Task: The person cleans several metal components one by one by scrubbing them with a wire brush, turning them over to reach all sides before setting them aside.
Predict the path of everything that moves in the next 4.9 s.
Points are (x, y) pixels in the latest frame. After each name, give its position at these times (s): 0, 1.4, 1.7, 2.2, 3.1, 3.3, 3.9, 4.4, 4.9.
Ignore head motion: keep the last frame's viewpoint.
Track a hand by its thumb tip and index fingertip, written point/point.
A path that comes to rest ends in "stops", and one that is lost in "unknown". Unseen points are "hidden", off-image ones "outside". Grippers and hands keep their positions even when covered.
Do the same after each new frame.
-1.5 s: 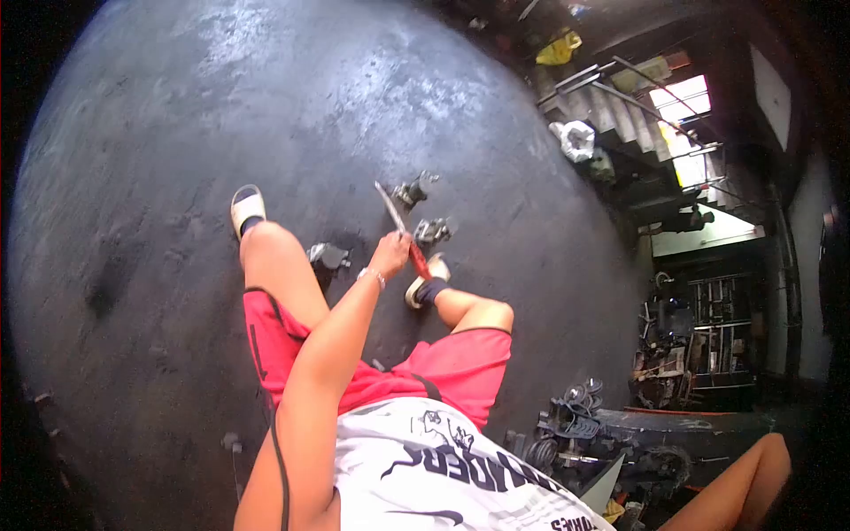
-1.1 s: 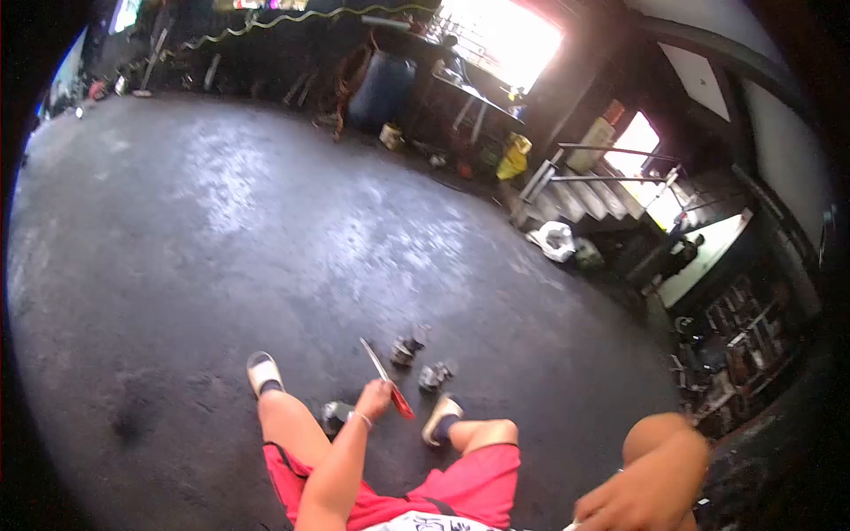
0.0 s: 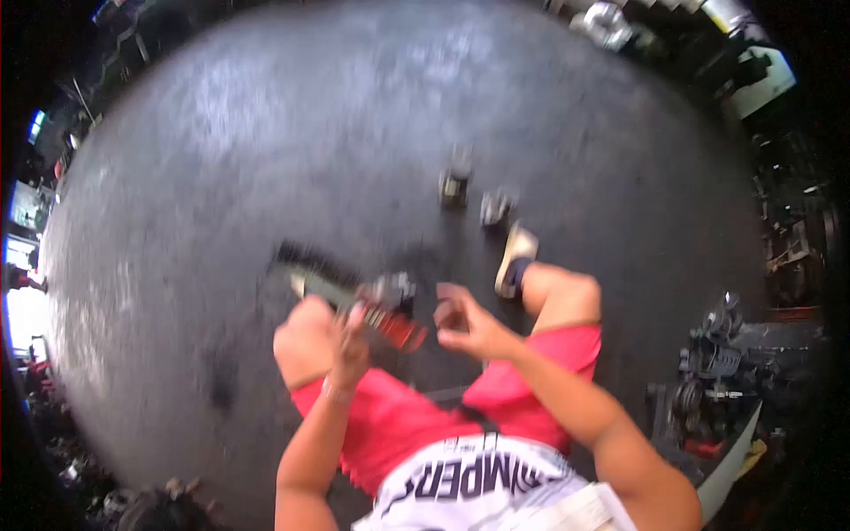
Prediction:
wire brush with red handle: (351, 297) (401, 253) (430, 274) (410, 286) (386, 280) (413, 274) (415, 290) (457, 224) (417, 288)
left hand: (355, 322)/(361, 305) (291, 471)/(279, 467) (293, 266)/(290, 260) (375, 310)/(370, 314) (359, 324)/(356, 327) (355, 314)/(351, 318) (355, 291)/(343, 297) (374, 281)/(353, 293) (412, 302)/(376, 287)
right hand: (442, 340)/(440, 298) (432, 297)/(431, 288) (430, 308)/(426, 304) (426, 295)/(428, 302) (401, 276)/(410, 277) (422, 273)/(430, 273) (427, 298)/(433, 301) (458, 238)/(460, 248) (430, 292)/(437, 297)

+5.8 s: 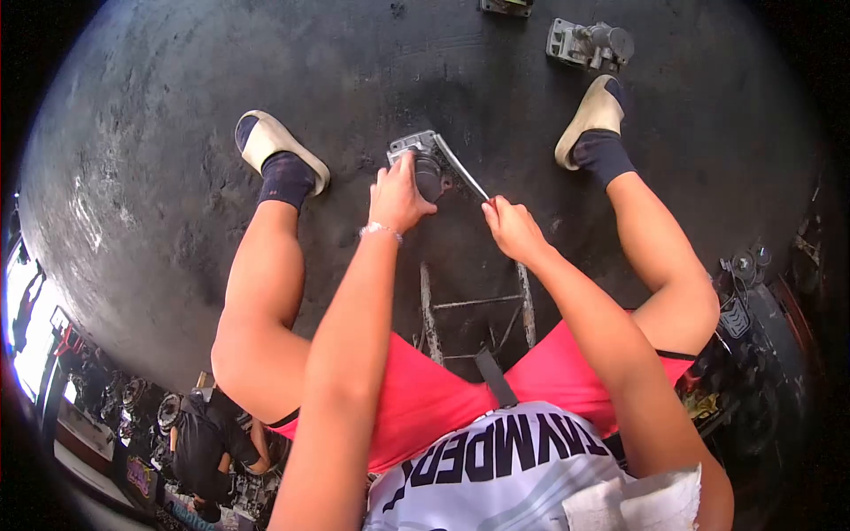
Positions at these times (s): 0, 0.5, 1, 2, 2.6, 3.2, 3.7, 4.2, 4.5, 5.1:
wire brush with red handle: (471, 181) (442, 154) (459, 165) (468, 146) (457, 138) (470, 146) (454, 91) (434, 115) (463, 110) (404, 119)
grey metal valve body with dark round cap: (418, 162) (411, 159) (421, 159) (419, 145) stops
left hand: (427, 201)/(404, 155) (443, 176)/(369, 168) (443, 197)/(402, 123) (383, 146)/(373, 149) (386, 145)/(381, 150) (389, 143)/(384, 146) (393, 148)/(388, 148) (400, 149)/(395, 147) (401, 147)/(398, 145) (391, 151)/(395, 152)
right hand: (482, 200)/(489, 203) (466, 178)/(475, 181) (475, 192)/(485, 199) (477, 160)/(485, 172) (471, 161)/(475, 180) (483, 158)/(493, 168) (475, 99)/(478, 100) (448, 115)/(441, 112) (479, 109)/(468, 106) (432, 116)/(423, 111)

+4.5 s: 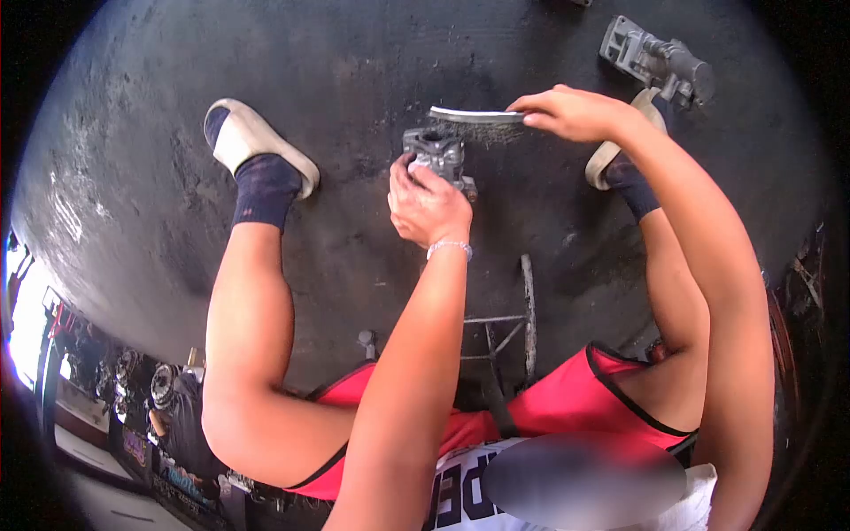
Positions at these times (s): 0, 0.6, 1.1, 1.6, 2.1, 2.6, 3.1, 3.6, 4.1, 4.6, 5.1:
wire brush with red handle: (494, 118) (416, 119) (458, 109) (464, 110) (434, 121) (410, 120) (681, 187) (645, 229) (611, 238) (468, 230) (434, 194)
grey metal valve body with dark round cap: (437, 158) (438, 160) (440, 163) (441, 161) (442, 164) (445, 167) (445, 180) (453, 215) (456, 223) (451, 213) (448, 202)
left hand: (411, 168)/(406, 158) (398, 171)/(402, 166) (399, 173)/(405, 171) (402, 172)/(408, 171) (404, 172)/(411, 170) (403, 172)/(407, 169) (462, 187)/(413, 182) (479, 268)/(425, 231) (470, 273)/(415, 226) (480, 262)/(415, 228) (483, 250)/(419, 224)
right hand: (515, 121)/(500, 112) (453, 120)/(440, 109) (486, 108)/(472, 101) (485, 116)/(471, 108) (461, 129)/(449, 116) (449, 134)/(422, 112) (691, 248)/(691, 210) (666, 280)/(661, 245) (629, 271)/(625, 244) (493, 272)/(487, 238) (470, 244)/(459, 210)

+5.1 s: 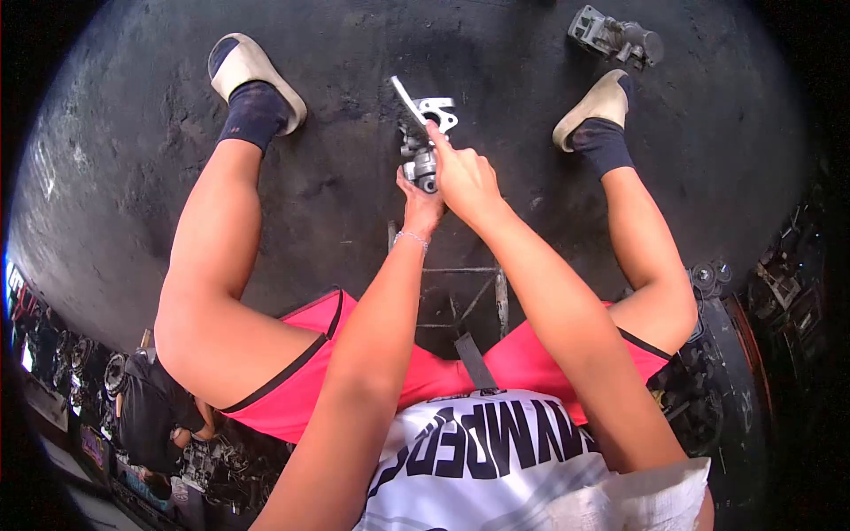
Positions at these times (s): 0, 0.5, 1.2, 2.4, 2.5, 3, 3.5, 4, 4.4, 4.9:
wire brush with red handle: (418, 117) (445, 140) (602, 141) (669, 149) (669, 144) (645, 132) (610, 126) (519, 143) (414, 166) (424, 151)
grey metal valve body with dark round cap: (425, 143) (430, 148) (422, 167) (419, 147) (423, 145) (438, 147) (425, 137) (446, 146) (415, 148) (403, 152)
left hand: (457, 188)/(395, 166) (458, 190)/(397, 169) (433, 217)/(384, 173) (436, 164)/(381, 156) (440, 164)/(385, 158) (456, 166)/(410, 162) (435, 151)/(394, 143) (436, 171)/(417, 144) (396, 174)/(382, 151) (400, 182)/(376, 160)
right hand: (449, 165)/(441, 134) (471, 181)/(456, 148) (627, 185)/(619, 156) (668, 189)/(658, 166) (666, 185)/(655, 168) (648, 185)/(640, 152) (619, 170)/(615, 152) (532, 170)/(526, 145) (448, 191)/(443, 168) (452, 181)/(449, 159)

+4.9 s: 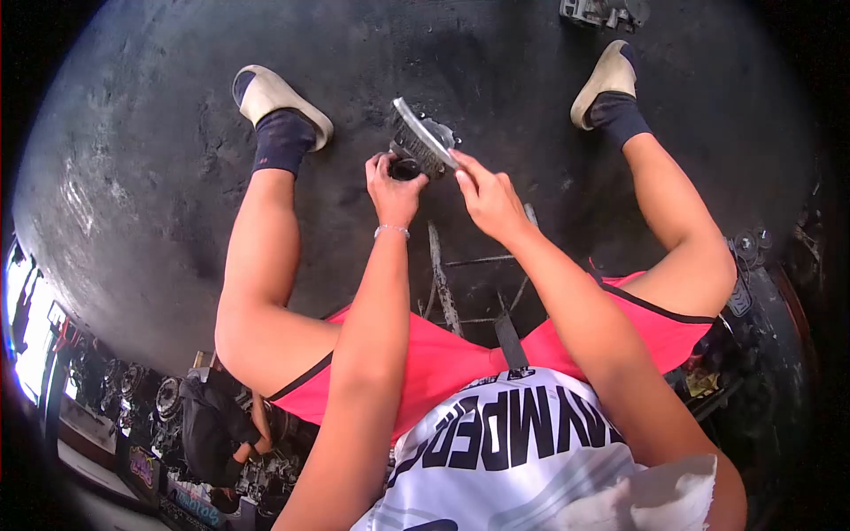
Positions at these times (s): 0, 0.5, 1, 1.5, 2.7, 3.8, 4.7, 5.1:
wire brush with red handle: (434, 142) (480, 131) (547, 143) (731, 76) hidden hidden hidden (784, 135)
grey metal valve body with dark round cap: (420, 149) (437, 165) (440, 170) (519, 103) (502, 171) (559, 127) (582, 128) (605, 115)
left hand: (422, 177)/(396, 160) (432, 195)/(403, 173) (432, 196)/(393, 174) (502, 135)/(480, 102) (483, 217)/(466, 198) (550, 110)/(536, 102) (560, 156)/(580, 119) (580, 128)/(597, 86)
right hand: (465, 166)/(460, 146) (492, 170)/(483, 147) (555, 157)/(548, 139) (731, 103)/(725, 77) (741, 138)/(722, 106) (777, 151)/(763, 145) (787, 150)/(778, 139) (785, 151)/(774, 138)

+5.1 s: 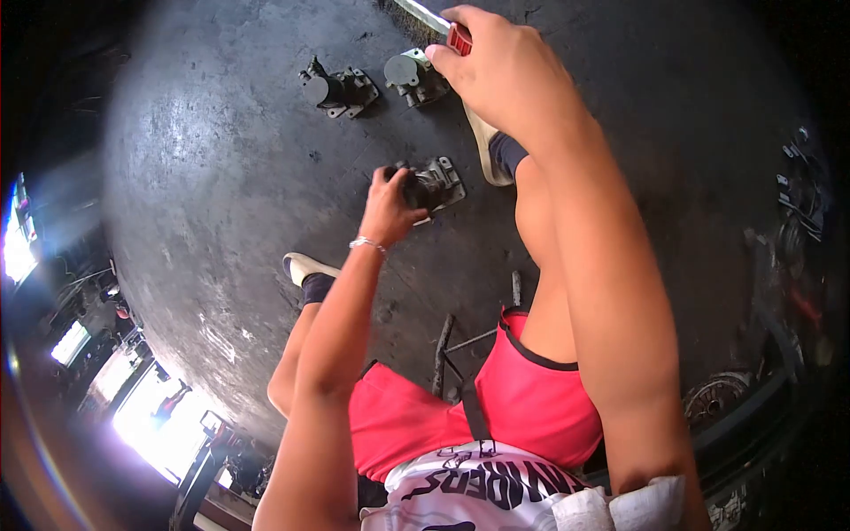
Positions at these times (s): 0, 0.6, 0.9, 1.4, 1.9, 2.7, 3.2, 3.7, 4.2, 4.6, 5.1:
wire brush with red handle: (434, 23) (413, 10) outside (417, 7) (387, 23) (384, 33) (372, 24) (376, 33) outside outside (493, 4)
grey metal valve body with dark round cap: (429, 187) (301, 17) (354, 9) (376, 34) stops
left hand: (422, 212)/(409, 171) (274, 9)/(264, 1) (357, 13)/outside (344, 14)/outside (343, 93)/(310, 55) (336, 106)/(318, 54) (391, 51)/(355, 36) (403, 48)/(376, 38) (402, 46)/(373, 35) (329, 108)/(300, 75) (299, 80)/(287, 60)
right hand: (444, 40)/(463, 31) (432, 38)/(445, 15) (455, 21)/outside (441, 42)/(454, 14) (402, 57)/(420, 27) (399, 68)/(417, 36) (405, 40)/(390, 20) (407, 49)/(388, 28) outside (494, 12)/(495, 9) (498, 18)/(495, 16)

